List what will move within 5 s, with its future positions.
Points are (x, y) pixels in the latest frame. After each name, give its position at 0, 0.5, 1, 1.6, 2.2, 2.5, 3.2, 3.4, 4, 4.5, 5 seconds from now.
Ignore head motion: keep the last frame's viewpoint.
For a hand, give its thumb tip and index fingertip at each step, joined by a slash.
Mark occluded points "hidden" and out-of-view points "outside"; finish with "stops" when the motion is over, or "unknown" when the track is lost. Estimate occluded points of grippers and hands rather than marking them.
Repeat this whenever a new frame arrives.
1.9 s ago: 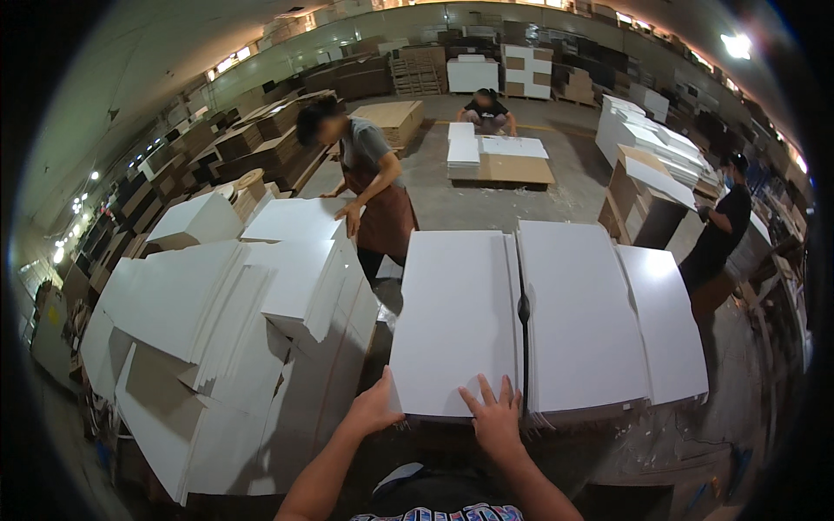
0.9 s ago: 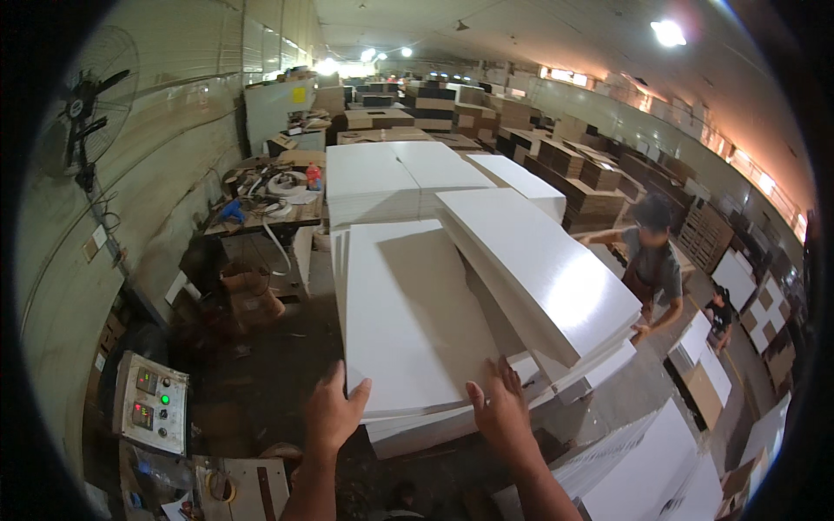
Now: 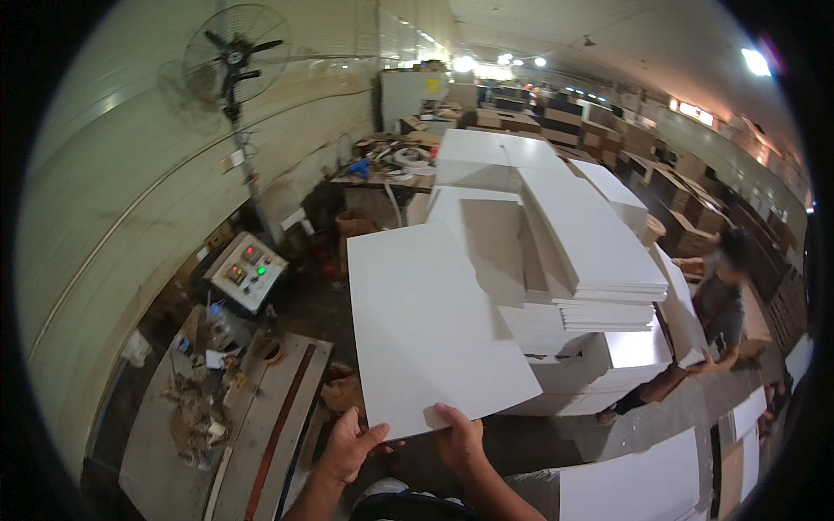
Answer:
white notched panel: (430, 326) (264, 425) (247, 508) (244, 511) (278, 488) (291, 461) (288, 443) (280, 453) (268, 480) (262, 495) (253, 511)
left hand: (384, 421)/(378, 409) (236, 471)/(229, 459) outside outside outside (272, 516)/outside (272, 499)/outside (263, 507)/outside outside (271, 506)/(255, 516) outside
right hand: (440, 404)/(444, 388) (397, 444)/(393, 424) (297, 459)/(300, 461) (322, 472)/(323, 467) (341, 445)/(350, 445) (353, 408)/(356, 405) (344, 388)/(345, 372) (337, 397)/(336, 380) (338, 432)/(332, 412) (321, 466)/(305, 436) (328, 497)/(285, 467)

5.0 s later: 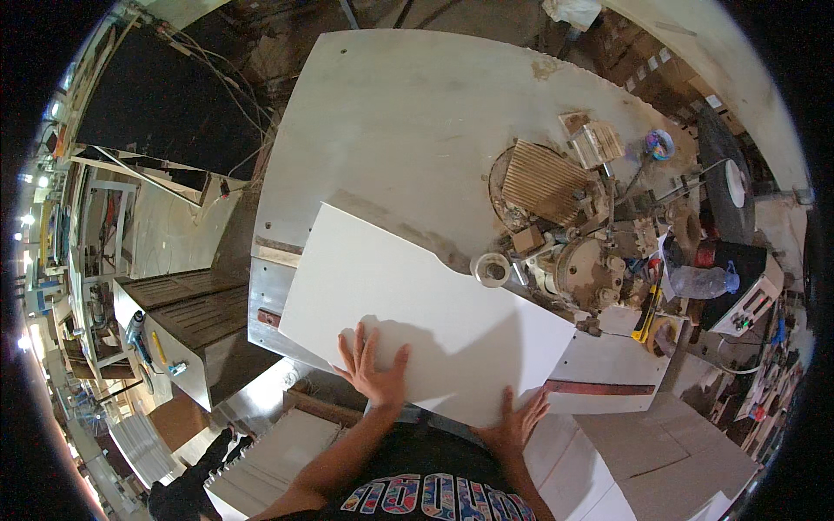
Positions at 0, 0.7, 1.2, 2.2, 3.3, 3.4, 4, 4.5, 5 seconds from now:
white notched panel: (421, 317) (380, 308) (348, 300) (304, 382) outside outside outside outside outside
left hand: (407, 348)/(378, 330) (331, 322)/(288, 304) (265, 302)/(233, 294) (275, 439)/(278, 437) outside outside outside outside outside
right hand: (470, 426)/(508, 384) (434, 410)/(466, 365) (407, 401)/(435, 353) (409, 306)/(401, 292) outside outside outside outside outside

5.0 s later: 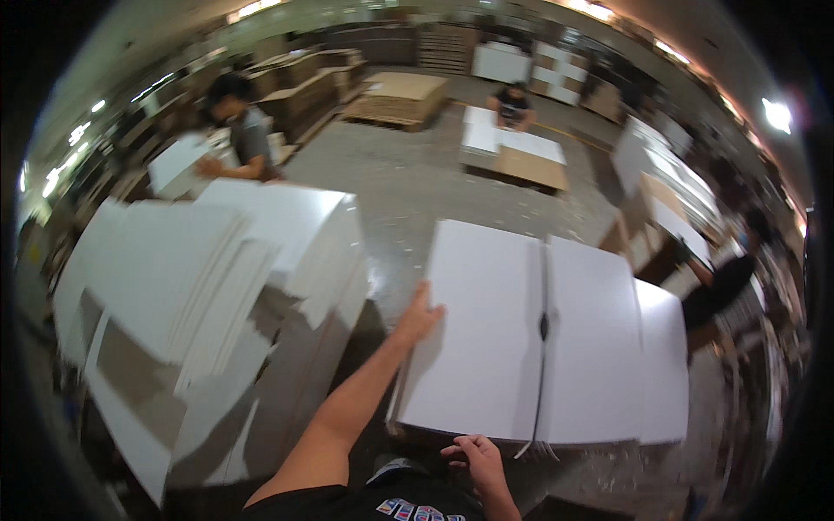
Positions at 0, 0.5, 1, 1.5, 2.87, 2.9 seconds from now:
white notched panel: (133, 406) (133, 406) (126, 404) (139, 429) outside outside
left hand: (441, 306)/(424, 282) (351, 418)/(347, 405) (169, 440)/(180, 433) (195, 482)/(200, 475) outside outside
right hand: (463, 438)/(455, 442) (430, 455)/(425, 459) (348, 484)/(345, 486) (296, 503)/(290, 491) outside outside

